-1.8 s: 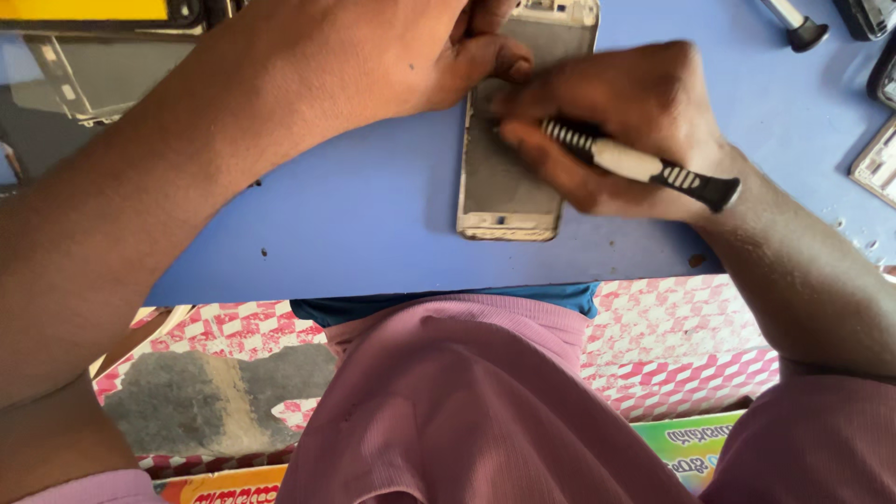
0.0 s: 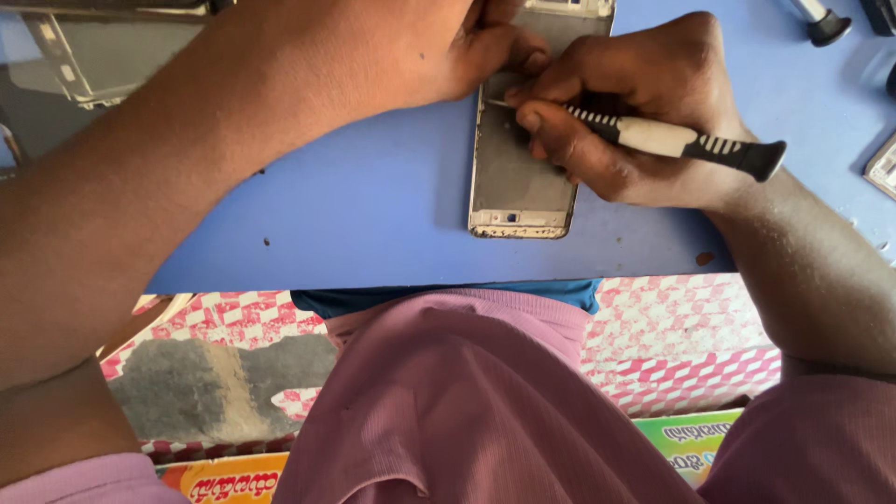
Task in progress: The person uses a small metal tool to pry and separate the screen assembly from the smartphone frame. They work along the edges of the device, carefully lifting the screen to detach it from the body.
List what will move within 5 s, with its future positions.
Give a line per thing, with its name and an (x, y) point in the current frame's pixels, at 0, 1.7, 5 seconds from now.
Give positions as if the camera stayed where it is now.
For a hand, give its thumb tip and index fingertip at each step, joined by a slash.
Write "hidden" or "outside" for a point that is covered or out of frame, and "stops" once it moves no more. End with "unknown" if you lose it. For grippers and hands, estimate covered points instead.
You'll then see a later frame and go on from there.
black and white precision screwdriver: (644, 134) (635, 189) (738, 125)
smartphone frame with gray panel: (533, 113) (556, 99) (555, 110)
right hand: (540, 115)/(540, 105) (536, 145)/(546, 135) (586, 116)/(598, 121)

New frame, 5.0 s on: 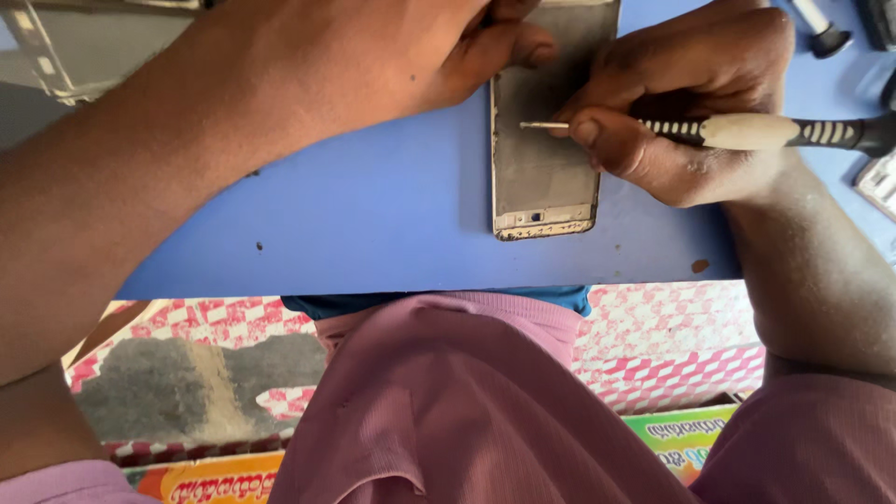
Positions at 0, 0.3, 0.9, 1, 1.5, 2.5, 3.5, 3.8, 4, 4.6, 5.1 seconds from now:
black and white precision screwdriver: (728, 132) (729, 69) (713, 27) (707, 33) (698, 57) (681, 86) (683, 105) (685, 99) (686, 96) stops
smartphone frame with gray panel: (549, 112) (538, 98) (529, 82) (535, 83) (539, 86) (518, 98) (509, 112) (511, 108) (511, 105) (506, 116) (527, 117)
left hand: (526, 54)/(486, 18) (499, 100)/(508, 50) (464, 111)/(469, 89) (473, 118)/(471, 101) (484, 131)/(485, 113) (474, 29)/(457, 17) (444, 175)/(436, 160) (452, 171)/(441, 157) (426, 115)/(399, 97) (455, 98)/(427, 68) (459, 141)/(443, 114)
right hand: (579, 119)/(591, 124) (603, 48)/(604, 78) outside/(602, 27) (598, 11)/(601, 33) (571, 47)/(583, 56) (565, 86)/(576, 76) (556, 101)/(570, 90) (559, 96)/(573, 88) (562, 94)/(572, 84) (564, 92)/(574, 82) (557, 87)/(569, 72)

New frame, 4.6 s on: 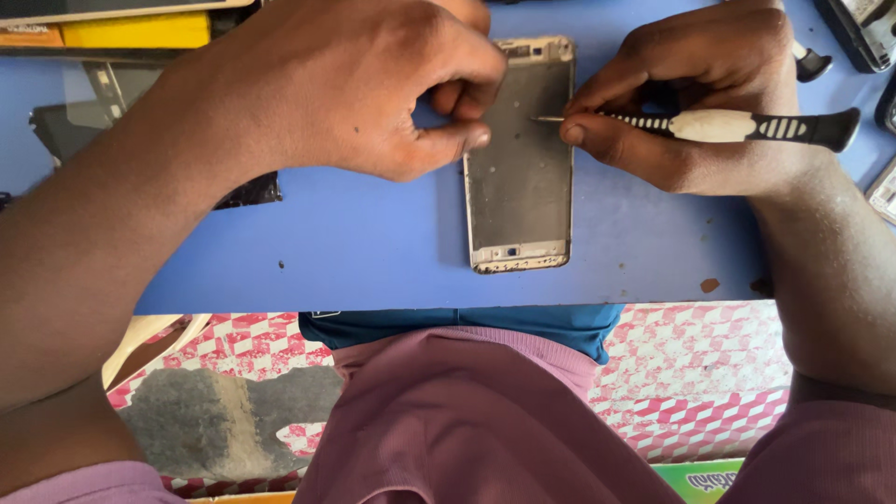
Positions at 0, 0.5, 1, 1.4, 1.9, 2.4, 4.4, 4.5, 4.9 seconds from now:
black and white precision screwdriver: (699, 125) (693, 124) (707, 119) (705, 116) (711, 118) (713, 112) (724, 99) (723, 100) (718, 103)
smartphone frame with gray panel: (519, 151) (539, 152) (544, 144) (542, 143) (543, 146) (543, 143) (541, 131) (541, 130) (532, 136)
left hand: (470, 136)/(443, 110) (474, 175)/(458, 151) (494, 182)/(495, 150) (492, 173)/(475, 151) (487, 191)/(483, 143) (486, 172)/(478, 147) (508, 118)/(510, 83) (514, 114)/(513, 79) (496, 149)/(507, 130)
right hand: (574, 128)/(584, 118) (567, 123)/(578, 110) (579, 125)/(584, 115) (579, 124)/(585, 112) (587, 123)/(586, 113) (589, 124)/(592, 108) (595, 111)/(594, 97) (596, 111)/(595, 96) (598, 120)/(599, 101)

